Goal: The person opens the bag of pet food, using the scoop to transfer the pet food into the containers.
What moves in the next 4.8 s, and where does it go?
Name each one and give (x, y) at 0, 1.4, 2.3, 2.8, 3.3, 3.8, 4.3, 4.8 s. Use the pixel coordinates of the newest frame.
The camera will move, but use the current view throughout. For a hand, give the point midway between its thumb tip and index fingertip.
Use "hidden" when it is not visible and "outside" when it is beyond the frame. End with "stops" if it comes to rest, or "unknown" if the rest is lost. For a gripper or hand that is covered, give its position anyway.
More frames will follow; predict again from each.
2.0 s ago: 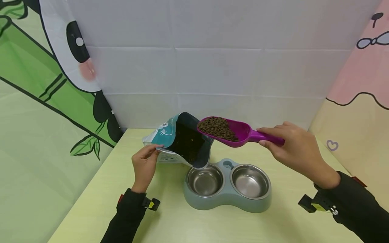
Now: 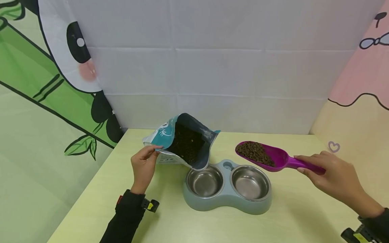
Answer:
purple plastic scoop: (275, 158) (279, 178) (280, 179) (280, 176) (280, 174) (279, 169) (275, 166) (276, 165)
right hand: (292, 166) (292, 178) (294, 178) (293, 176) (292, 172) (291, 166) (288, 162) (288, 161)

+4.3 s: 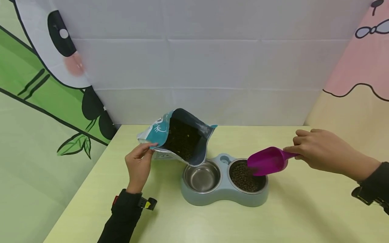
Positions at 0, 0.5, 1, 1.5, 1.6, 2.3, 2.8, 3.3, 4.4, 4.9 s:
purple plastic scoop: (274, 160) (274, 159) (269, 152) (265, 146) (263, 145) (247, 131) (230, 130) (217, 131) hidden (212, 121)
right hand: (286, 156) (286, 155) (288, 151) (285, 146) (284, 146) (266, 131) (248, 127) (233, 125) unknown

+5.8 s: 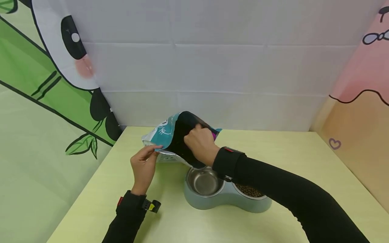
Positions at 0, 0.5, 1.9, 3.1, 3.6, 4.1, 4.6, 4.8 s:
purple plastic scoop: (213, 136) (212, 136) (198, 128) (208, 125) (212, 125) (215, 124) (220, 124) (222, 124)
left hand: (155, 147) (155, 147) (167, 137) stops
right hand: (189, 142) (186, 141) (205, 128) (221, 128) (226, 130) (230, 128) (236, 128) (239, 128)

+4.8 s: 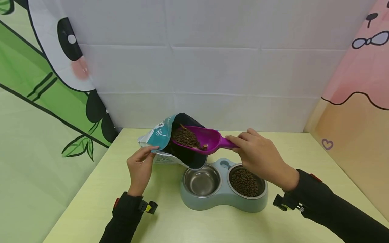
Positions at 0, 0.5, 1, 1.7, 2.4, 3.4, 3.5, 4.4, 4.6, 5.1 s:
purple plastic scoop: (207, 140) (214, 139) (224, 139) (250, 142) (264, 154) (238, 174) (235, 174) (227, 168) (226, 168) (221, 165)
right hand: (224, 145) (232, 144) (246, 143) (276, 149) (288, 160) (254, 170) (251, 169) (240, 161) (237, 160) (233, 157)

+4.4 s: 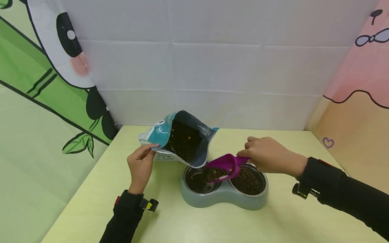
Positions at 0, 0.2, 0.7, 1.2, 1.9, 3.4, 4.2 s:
purple plastic scoop: (227, 167) (226, 166) (221, 163) (229, 149) (265, 132) (206, 126) (207, 123)
left hand: (151, 146) (151, 146) (152, 146) (155, 143) (158, 141) stops
right hand: (240, 159) (237, 158) (233, 155) (243, 140) (286, 126) (216, 123) (198, 135)

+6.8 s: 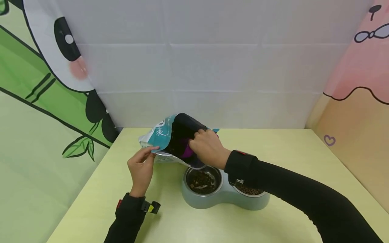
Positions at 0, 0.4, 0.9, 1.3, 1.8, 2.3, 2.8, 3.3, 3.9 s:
purple plastic scoop: (188, 148) (186, 147) (185, 145) (185, 144) (184, 141) (183, 141) (185, 140) (191, 140) (197, 140)
right hand: (190, 146) (191, 145) (189, 143) (190, 141) (190, 140) (188, 140) (192, 139) (201, 140) (209, 141)

